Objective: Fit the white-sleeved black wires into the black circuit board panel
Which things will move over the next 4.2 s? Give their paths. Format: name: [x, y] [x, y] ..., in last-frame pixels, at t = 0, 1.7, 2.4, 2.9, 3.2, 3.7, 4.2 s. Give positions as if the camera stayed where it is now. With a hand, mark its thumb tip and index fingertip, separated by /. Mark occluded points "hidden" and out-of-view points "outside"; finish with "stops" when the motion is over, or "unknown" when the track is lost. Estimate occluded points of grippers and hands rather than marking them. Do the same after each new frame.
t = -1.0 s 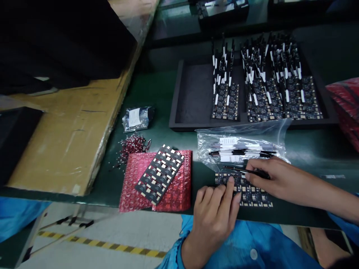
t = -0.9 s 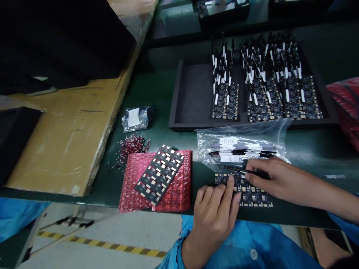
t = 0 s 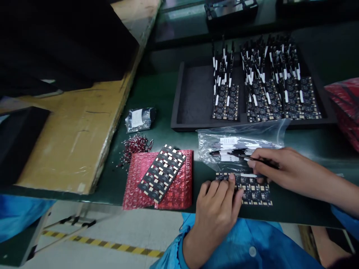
single white-sleeved black wire: [254, 159] [245, 164] [237, 171] stops
left hand: [242, 193]/[239, 177] [237, 203]/[234, 192] [229, 198]/[229, 191] [231, 196]/[231, 187] [231, 195]/[230, 186] [232, 194]/[229, 178] [231, 196]/[225, 177]
right hand: [246, 166]/[254, 173] [237, 170]/[246, 174] [230, 187]/[242, 183] [232, 188]/[237, 184] [230, 188]/[243, 183] [228, 186]/[242, 182] [229, 180]/[241, 180]

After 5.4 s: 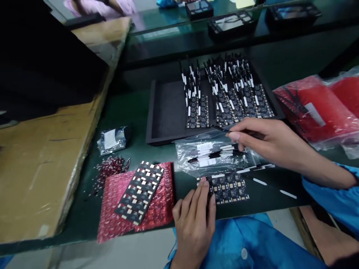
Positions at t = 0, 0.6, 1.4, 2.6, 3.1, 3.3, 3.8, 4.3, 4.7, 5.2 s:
single white-sleeved black wire: [234, 133] [262, 189] [265, 182] [257, 180] [257, 179] [259, 179] [250, 177] [301, 141] [255, 171] [248, 178]
left hand: [213, 199]/[209, 183] [244, 210]/[243, 200] [243, 206]/[243, 192] [253, 209]/[251, 191] [255, 207]/[250, 188] [255, 206]/[251, 187] [253, 207]/[250, 190] [258, 216]/[252, 204] [255, 215]/[251, 202] [235, 212]/[236, 203]
right hand: [228, 134]/[228, 140] [261, 193]/[267, 197] [261, 184]/[262, 188] [256, 191]/[269, 195] [254, 189]/[266, 195] [257, 178]/[264, 189] [250, 176]/[251, 180] [298, 135]/[298, 133] [258, 173]/[253, 180] [248, 180]/[249, 186]

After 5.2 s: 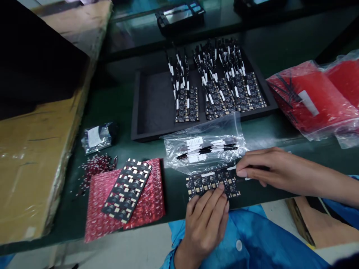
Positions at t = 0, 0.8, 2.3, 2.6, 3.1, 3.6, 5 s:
single white-sleeved black wire: [238, 172] [237, 180] [236, 182] [236, 182] [235, 180] [242, 156] hidden
left hand: [225, 206]/[226, 197] [236, 212]/[233, 203] [238, 207]/[235, 194] [237, 212]/[232, 196] [242, 210]/[232, 192] [238, 206]/[233, 189] [227, 208]/[225, 195]
right hand: [237, 174]/[240, 180] [234, 178]/[243, 187] [233, 180]/[242, 188] [234, 179]/[243, 187] [235, 179]/[244, 188] [232, 156]/[229, 161] unknown

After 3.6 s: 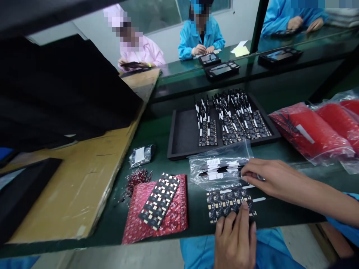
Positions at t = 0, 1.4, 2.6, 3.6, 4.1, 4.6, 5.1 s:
bundle of white-sleeved black wires: [223, 170] hidden [224, 198] [242, 187] [246, 197] stops
left hand: [255, 225]/[248, 205] [244, 225]/[241, 208] [220, 197]/[221, 207] [219, 210]/[218, 218] [248, 232]/[242, 225] [248, 231]/[240, 229] [249, 231]/[240, 228]

